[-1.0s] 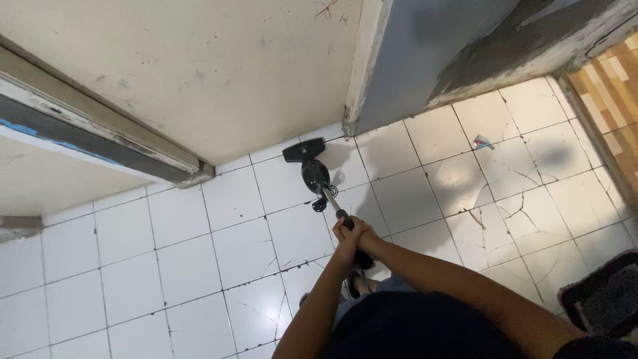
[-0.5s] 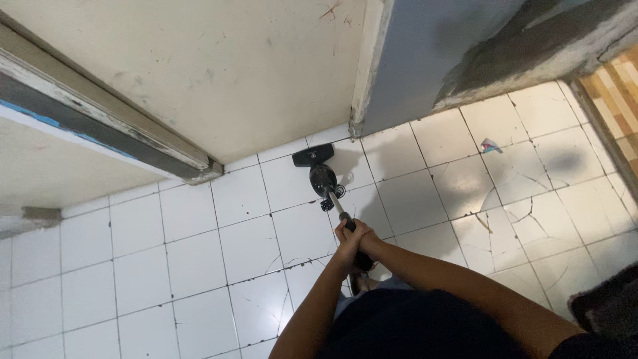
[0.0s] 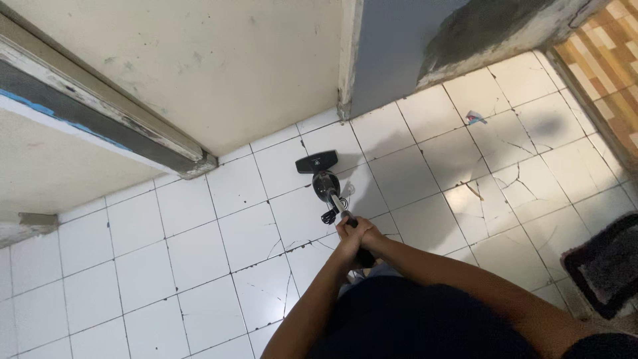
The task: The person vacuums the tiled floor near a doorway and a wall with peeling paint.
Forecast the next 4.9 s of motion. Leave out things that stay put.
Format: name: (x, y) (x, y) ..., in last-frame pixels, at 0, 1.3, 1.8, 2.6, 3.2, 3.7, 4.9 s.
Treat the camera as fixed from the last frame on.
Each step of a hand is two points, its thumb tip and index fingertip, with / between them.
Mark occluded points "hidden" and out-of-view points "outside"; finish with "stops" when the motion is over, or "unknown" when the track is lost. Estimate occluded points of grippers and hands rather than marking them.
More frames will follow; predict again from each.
black stick vacuum cleaner: (327, 188) (327, 145) (334, 163) (341, 176) (342, 152) (341, 164) (328, 180)
left hand: (368, 222)/(366, 235) (372, 175)/(375, 196) (378, 195)/(380, 211) (379, 209)/(370, 222) (387, 183)/(385, 204) (377, 196)/(381, 214) (374, 214)/(354, 222)
right hand: (340, 224)/(347, 231) (345, 182)/(351, 190) (351, 199)/(355, 207) (351, 211)/(357, 221) (359, 189)/(364, 200) (352, 201)/(356, 209) (345, 220)/(350, 227)

